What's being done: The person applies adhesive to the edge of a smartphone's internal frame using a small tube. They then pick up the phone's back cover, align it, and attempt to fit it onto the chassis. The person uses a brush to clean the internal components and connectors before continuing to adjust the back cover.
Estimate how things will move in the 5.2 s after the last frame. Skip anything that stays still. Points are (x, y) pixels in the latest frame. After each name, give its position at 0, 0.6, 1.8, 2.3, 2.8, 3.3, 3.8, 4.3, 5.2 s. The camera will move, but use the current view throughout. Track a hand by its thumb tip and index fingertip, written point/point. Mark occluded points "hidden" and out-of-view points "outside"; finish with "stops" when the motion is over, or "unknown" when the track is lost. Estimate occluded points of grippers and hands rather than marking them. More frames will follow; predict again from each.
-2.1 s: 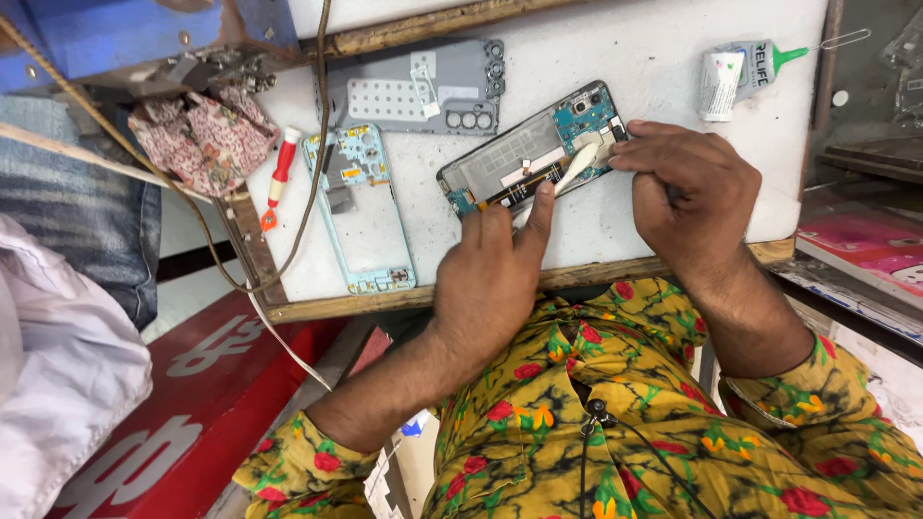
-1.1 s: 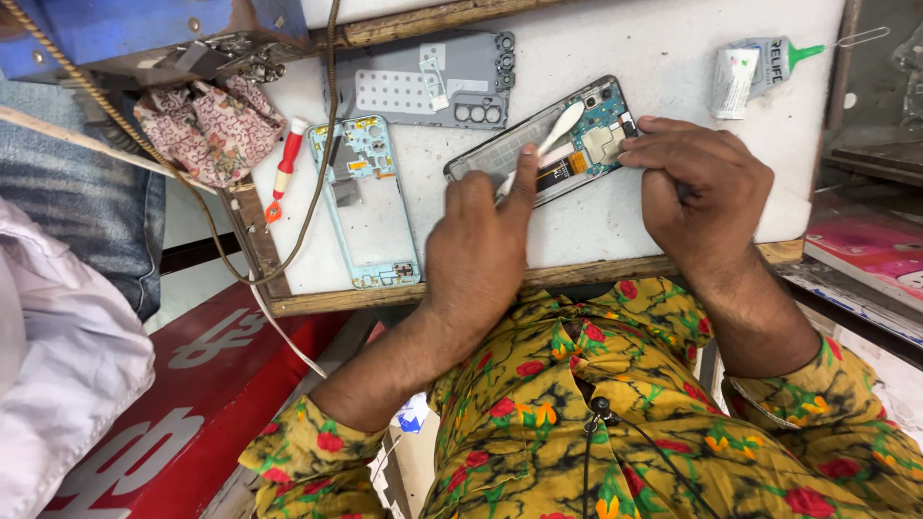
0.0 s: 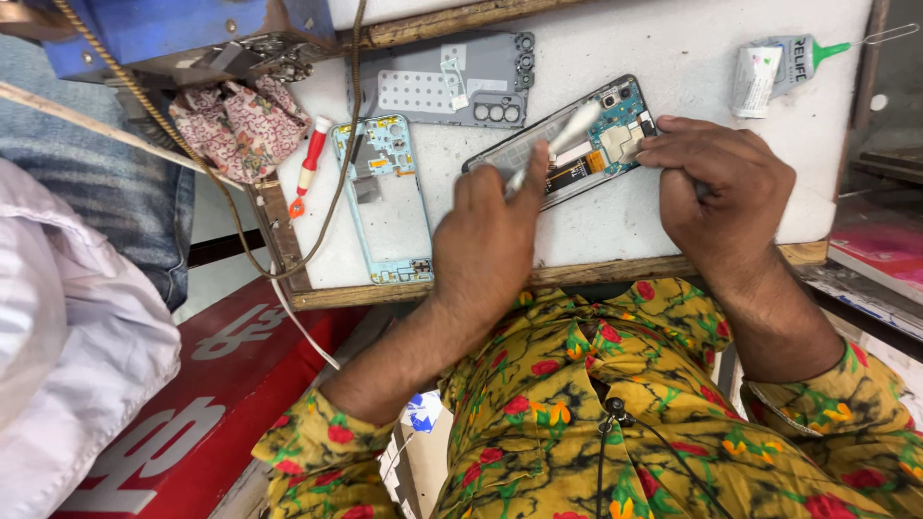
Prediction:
white toothbrush: (537, 161) (559, 181) (555, 185) (298, 186) (297, 174) (382, 187) (558, 229) (572, 203) (612, 181)
open smartphone chassis with blue circuit board: (560, 146) (560, 146) (560, 146) (560, 146) (560, 146) (559, 156) (582, 175) (599, 138) (601, 133)
left hand: (525, 223)/(551, 161) (532, 219)/(556, 157) (525, 225)/(547, 162) (297, 221)/(289, 167) (294, 187)/(278, 160) (388, 212)/(371, 179) (550, 252)/(551, 215) (547, 254)/(585, 184) (570, 236)/(626, 166)
right hand: (688, 154)/(652, 157) (683, 150)/(653, 158) (683, 149)/(651, 158) (680, 157)/(645, 160) (677, 159)/(646, 157) (608, 201)/(611, 106) (612, 233)/(657, 161) (646, 224)/(686, 142) (644, 220)/(659, 163)

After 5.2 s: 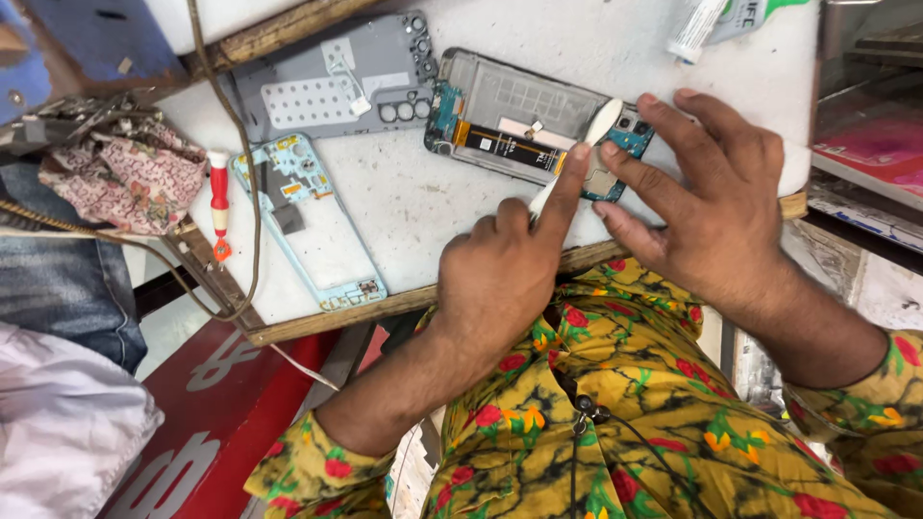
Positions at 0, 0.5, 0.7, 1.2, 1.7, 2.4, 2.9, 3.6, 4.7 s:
white toothbrush: (562, 173) (546, 205) (555, 189) (473, 214) (384, 227) (394, 205) stops
open smartphone chassis with blue circuit board: (538, 125) (531, 132) (531, 129) (539, 128) (527, 177) (530, 205) (526, 186) (545, 180) (550, 179)
left hand: (527, 242)/(567, 164) (534, 253)/(563, 172) (542, 251)/(560, 168) (467, 268)/(465, 210) (389, 258)/(358, 238) (141, 150)/(97, 160) (406, 223)/(390, 222) (536, 184)/(537, 157) (541, 185)/(543, 155)
right hand: (603, 212)/(604, 152) (602, 211)/(604, 153) (598, 214)/(599, 155) (604, 212)/(606, 155) (609, 224)/(623, 187) (620, 221)/(625, 134) (597, 198)/(591, 156) (598, 202)/(591, 167) (600, 203)/(593, 169)

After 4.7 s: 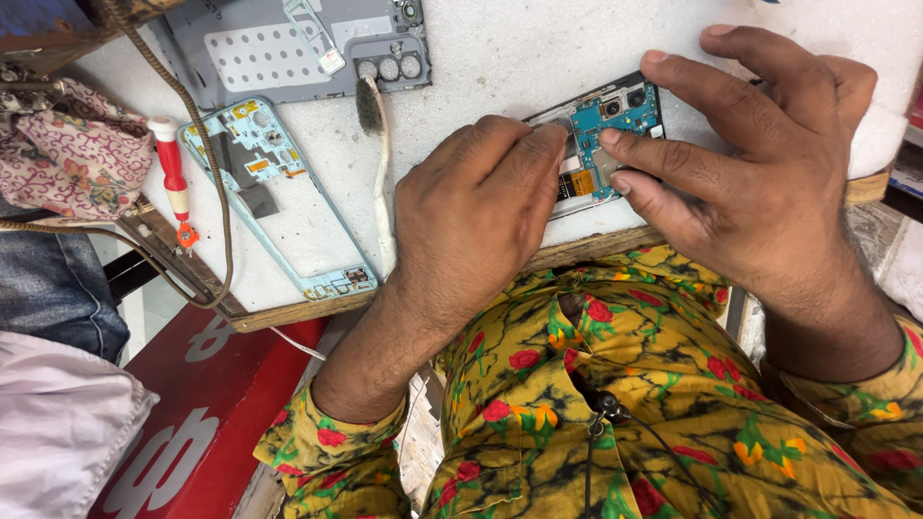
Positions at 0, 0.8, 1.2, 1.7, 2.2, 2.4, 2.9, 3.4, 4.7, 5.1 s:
left hand: (556, 165)/(559, 129) (557, 162)/(556, 132) (553, 162)/(555, 133) (548, 165)/(552, 133) (549, 165)/(551, 131) (549, 163)/(552, 129) (546, 176)/(555, 135) (550, 162)/(552, 129) (553, 147)/(552, 129) (558, 144)/(553, 133)

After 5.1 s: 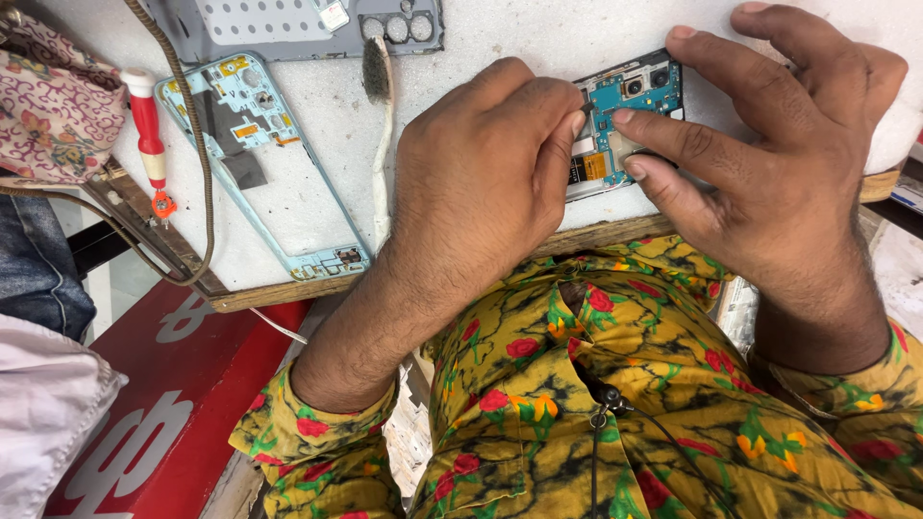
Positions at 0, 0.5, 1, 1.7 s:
right hand: (639, 174)/(638, 125) (656, 171)/(630, 127) (672, 173)/(616, 128) (676, 168)/(653, 127)

